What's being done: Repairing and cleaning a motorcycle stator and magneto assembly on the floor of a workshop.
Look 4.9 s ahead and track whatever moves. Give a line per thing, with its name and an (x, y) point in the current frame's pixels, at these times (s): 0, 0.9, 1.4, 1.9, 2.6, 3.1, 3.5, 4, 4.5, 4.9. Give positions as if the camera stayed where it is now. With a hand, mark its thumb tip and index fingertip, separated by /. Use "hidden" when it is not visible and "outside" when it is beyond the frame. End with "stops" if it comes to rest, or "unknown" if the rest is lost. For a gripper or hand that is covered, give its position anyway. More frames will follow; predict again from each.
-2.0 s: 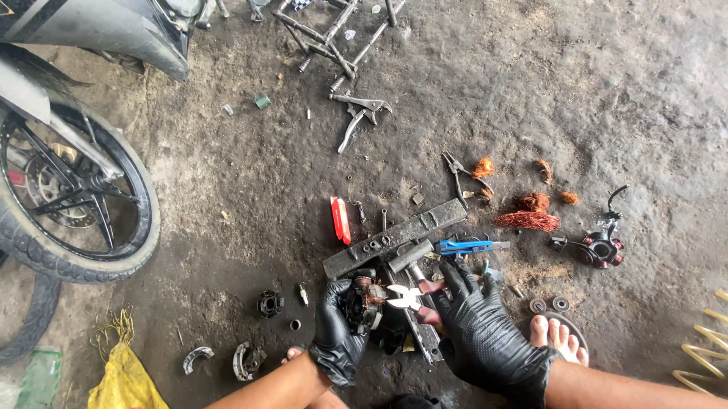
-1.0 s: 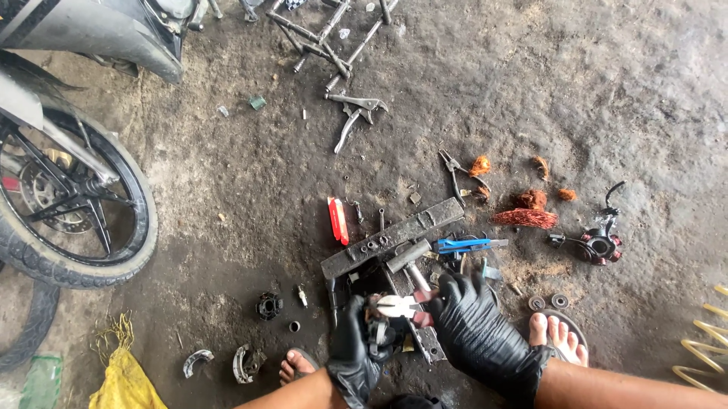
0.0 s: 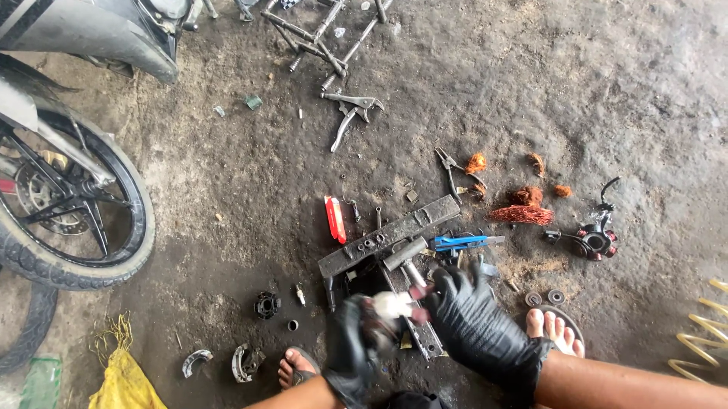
small stator with copper windings: (379, 322) (374, 309) (368, 273) (384, 246) (402, 244) (406, 244) stops
red-handled combination pliers: (409, 304) (468, 273) (405, 296) (491, 280) (477, 269) stops
metal hammer with cylindrical head: (413, 273) (413, 273) (413, 273) (413, 273) (380, 294) (384, 272) (366, 258) (346, 257) (301, 253) (277, 242)
left hand: (366, 342)/(391, 357) (358, 289)/(365, 291) (351, 250)/(366, 269) (387, 257)/(381, 245) (403, 252)/(395, 242) (406, 248)/(400, 239) (410, 244)/(406, 240) stops
right hand: (421, 315)/(419, 290) (489, 290)/(479, 277) (455, 303)/(451, 273) (508, 289)/(518, 281) (440, 326)/(444, 309) (485, 318)/(481, 308) (475, 295)/(481, 301) (470, 295)/(474, 298) (462, 287)/(467, 288) (464, 281)/(470, 285)

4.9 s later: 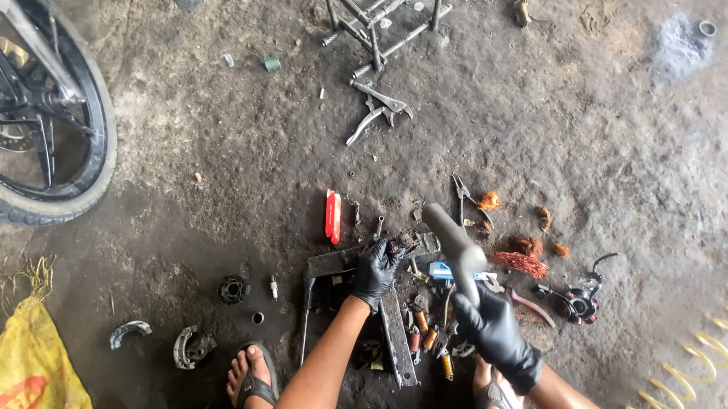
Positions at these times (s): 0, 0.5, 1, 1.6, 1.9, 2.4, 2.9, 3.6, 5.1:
metal hammer with cylindrical head: (463, 265) (453, 267) (466, 259) (463, 278) (453, 262) (442, 257) (445, 249) (434, 256) (441, 274)
right hand: (457, 302)/(456, 306) (454, 301)/(452, 297) (462, 295)/(459, 307) (454, 306)/(455, 312) (459, 299)/(454, 299) (451, 299)/(441, 297) (446, 289)/(443, 282) (439, 291)/(443, 298) (449, 298)/(451, 292)

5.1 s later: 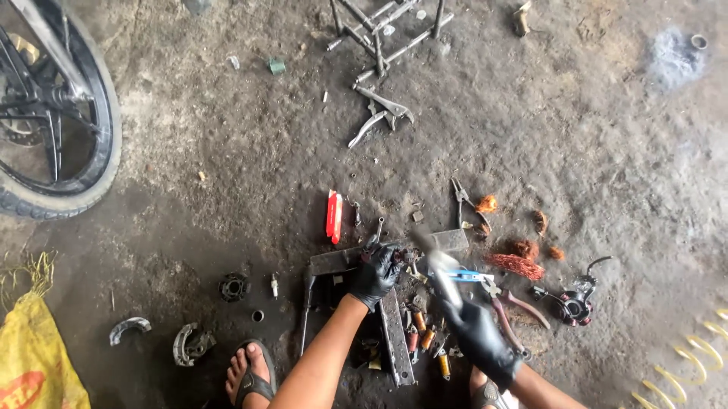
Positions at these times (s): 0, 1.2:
metal hammer with cylindrical head: (444, 278) (457, 291)
right hand: (449, 303)/(451, 298) (450, 317)/(449, 313)

